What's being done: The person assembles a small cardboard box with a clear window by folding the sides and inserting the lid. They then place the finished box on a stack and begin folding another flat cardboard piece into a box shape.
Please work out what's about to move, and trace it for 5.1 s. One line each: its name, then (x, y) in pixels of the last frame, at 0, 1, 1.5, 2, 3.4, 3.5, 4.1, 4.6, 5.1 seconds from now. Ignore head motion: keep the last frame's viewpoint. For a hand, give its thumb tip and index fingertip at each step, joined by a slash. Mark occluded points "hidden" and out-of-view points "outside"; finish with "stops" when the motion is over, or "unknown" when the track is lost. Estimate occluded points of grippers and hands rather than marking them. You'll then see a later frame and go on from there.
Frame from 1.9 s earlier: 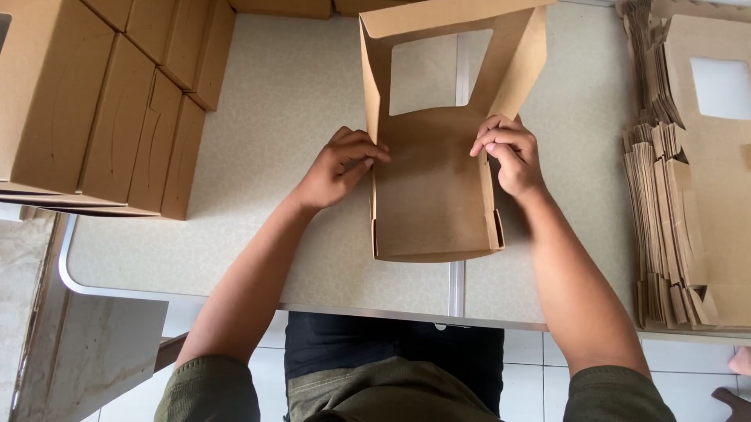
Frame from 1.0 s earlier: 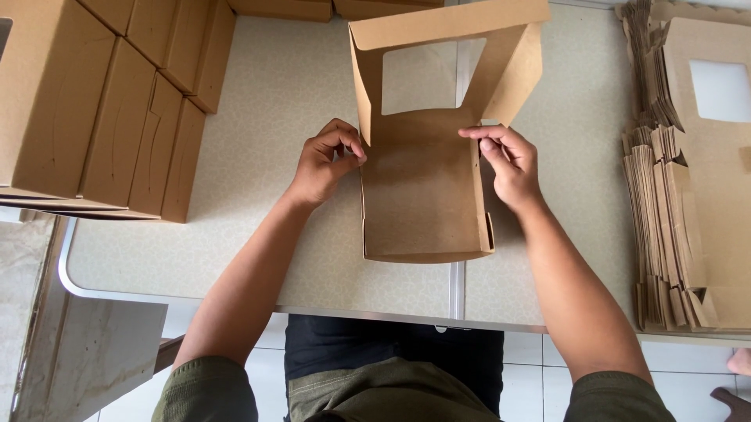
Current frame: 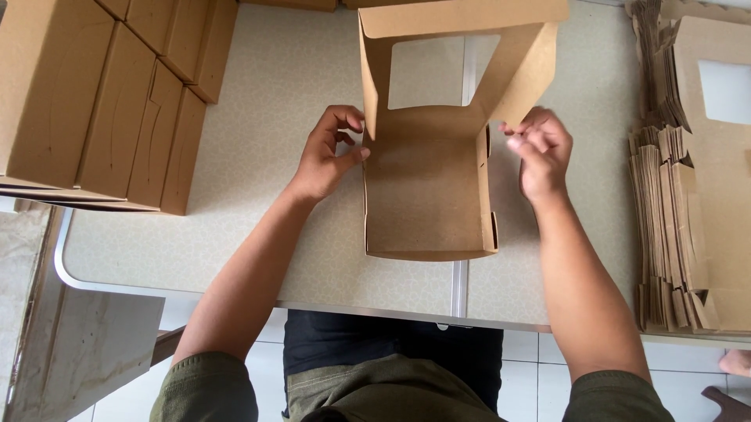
brown cardboard box with clear window: (432, 131) (432, 153) (431, 151) (417, 152) (412, 138) (412, 139) (390, 131) stops
left hand: (369, 151)/(357, 130) (364, 155)/(354, 118) (355, 151)/(358, 101) (353, 163)/(361, 94) (349, 153)/(360, 93) (349, 152)/(360, 93) (340, 131)/(337, 82) stops
right hand: (511, 140)/(519, 135) (521, 144)/(543, 126) (495, 143)/(533, 93) (476, 165)/(495, 111) (473, 162)/(464, 126) (475, 162)/(464, 128) (460, 172)/(451, 131) (451, 176)/(456, 126) (467, 175)/(461, 123)

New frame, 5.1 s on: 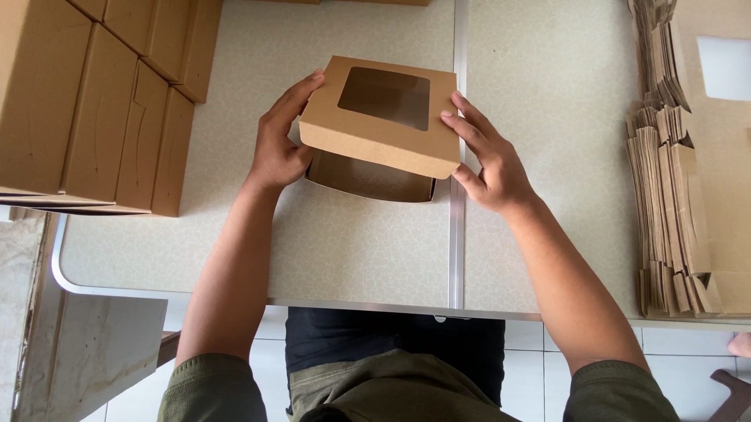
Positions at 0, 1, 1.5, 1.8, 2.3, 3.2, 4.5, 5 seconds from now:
brown cardboard box with clear window: (379, 124) (447, 124) (445, 125) (444, 127) (444, 126) stops
left hand: (326, 125)/(320, 79) (356, 156)/(366, 108) (399, 195)/(393, 120) (397, 174)/(397, 121) (372, 154)/(354, 89) (389, 169)/(389, 111) (404, 168)/(408, 130) (397, 177)/(409, 141)
right hand: (455, 167)/(447, 114) (527, 106)/(511, 79) (523, 106)/(507, 81) stops

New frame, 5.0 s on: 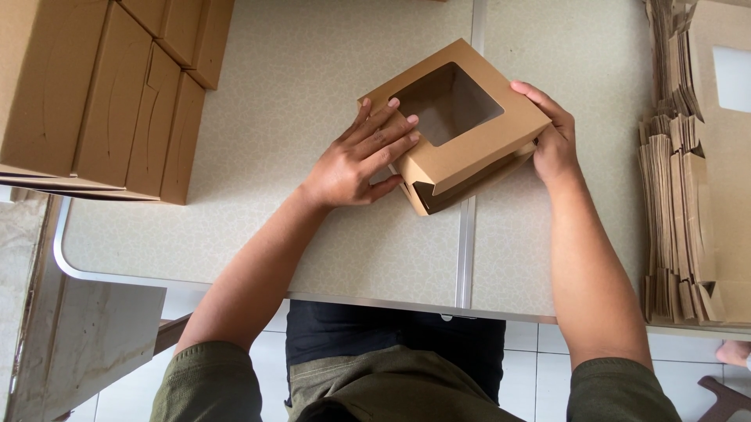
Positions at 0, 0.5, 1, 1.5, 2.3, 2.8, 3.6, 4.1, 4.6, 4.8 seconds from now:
brown cardboard box with clear window: (451, 122) (446, 122) (439, 122) (425, 105) (420, 97) (415, 94) (417, 94) (414, 97) stops
left hand: (406, 173)/(421, 137) (401, 179)/(419, 137) (413, 220)/(421, 131) (390, 177)/(400, 112) (384, 159)/(389, 114) (383, 157)/(380, 102) (383, 158)/(382, 104) (379, 162)/(381, 112) (395, 158)/(403, 139) (397, 158)/(403, 141)
right hand: (533, 111)/(517, 82) (522, 141)/(512, 97) (522, 143)/(511, 101) (479, 172)/(485, 106) (461, 173)/(473, 115) (449, 163)/(457, 116) (454, 163)/(471, 102) (452, 171)/(450, 137) (427, 162)/(424, 155) (427, 161)/(423, 158)

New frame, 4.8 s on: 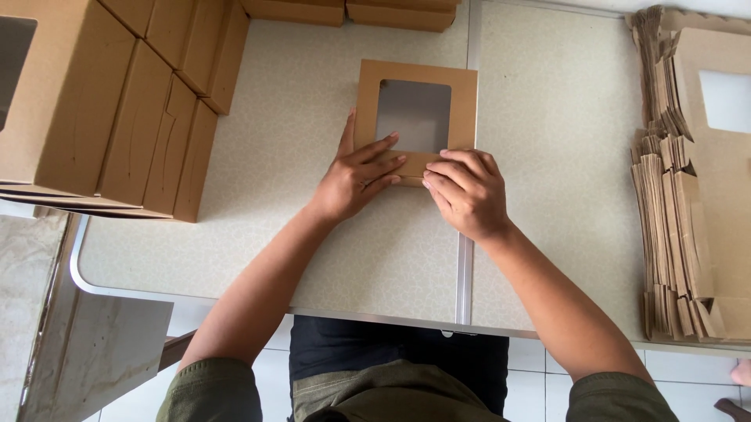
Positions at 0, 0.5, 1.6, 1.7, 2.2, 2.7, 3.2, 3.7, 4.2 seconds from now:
brown cardboard box with clear window: (414, 121) (430, 131) (409, 176) (413, 173) (428, 160) (399, 129) (396, 124) (414, 117) (425, 136)
left hand: (399, 174)/(405, 158) (390, 169)/(392, 154) (370, 153)/(367, 99) (372, 145)/(372, 95) (383, 122)/(366, 80) (357, 98)/(342, 85) (338, 85)/(341, 64) (362, 127)/(315, 55) (372, 164)/(347, 99)
right hand: (427, 177)/(424, 175) (473, 135)/(501, 95) (464, 147)/(479, 173) (469, 144)/(480, 171) (489, 134)/(495, 159) (455, 208)/(461, 129) (481, 193)/(464, 112) (466, 159)/(488, 111) (477, 170)/(484, 113)

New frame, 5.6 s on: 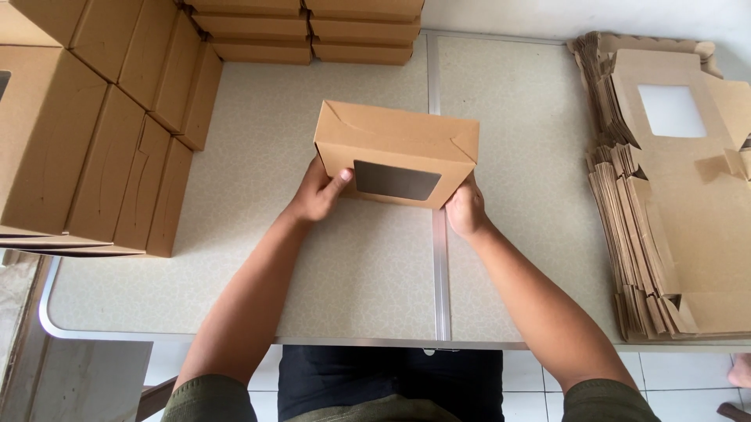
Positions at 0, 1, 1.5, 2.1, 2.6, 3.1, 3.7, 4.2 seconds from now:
brown cardboard box with clear window: (397, 155) (398, 148) (395, 147) (373, 136) (363, 109) (398, 117) (96, 216) outside
left hand: (358, 172)/(361, 141) (361, 165)/(345, 119) (338, 153)/(334, 124) (322, 131)/(317, 112) (329, 138)/(326, 134) (361, 150)/(361, 134) (287, 150)/(341, 156) (291, 150)/(341, 163)
right hand: (479, 174)/(445, 147) (449, 177)/(441, 195) (452, 174)/(439, 187) (426, 174)/(435, 138) (435, 164)/(436, 150) (441, 175)/(444, 163) (229, 225)/(234, 218) (62, 170)/(150, 134)

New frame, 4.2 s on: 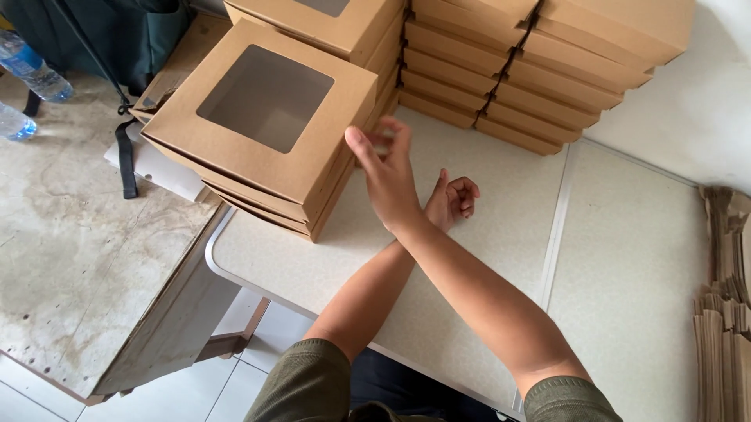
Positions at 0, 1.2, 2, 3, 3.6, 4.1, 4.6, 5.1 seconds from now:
brown cardboard box with clear window: (266, 111) (243, 78) (250, 75) hidden hidden hidden hidden hidden
flat cardboard box blank with window: hidden hidden hidden outside outside outside outside (618, 289)
left hand: (439, 168)/(477, 195) (452, 167)/(482, 198) (458, 167)/(487, 198) (450, 141)/(479, 170) (444, 151)/(474, 181) (457, 159)/(483, 190) (457, 159)/(483, 189) (468, 180)/(484, 184)
right hand: (350, 128)/(383, 120) (267, 176)/(267, 130) (285, 192)/(310, 115) (750, 321)/outside outside outside outside (519, 274)/(517, 283)

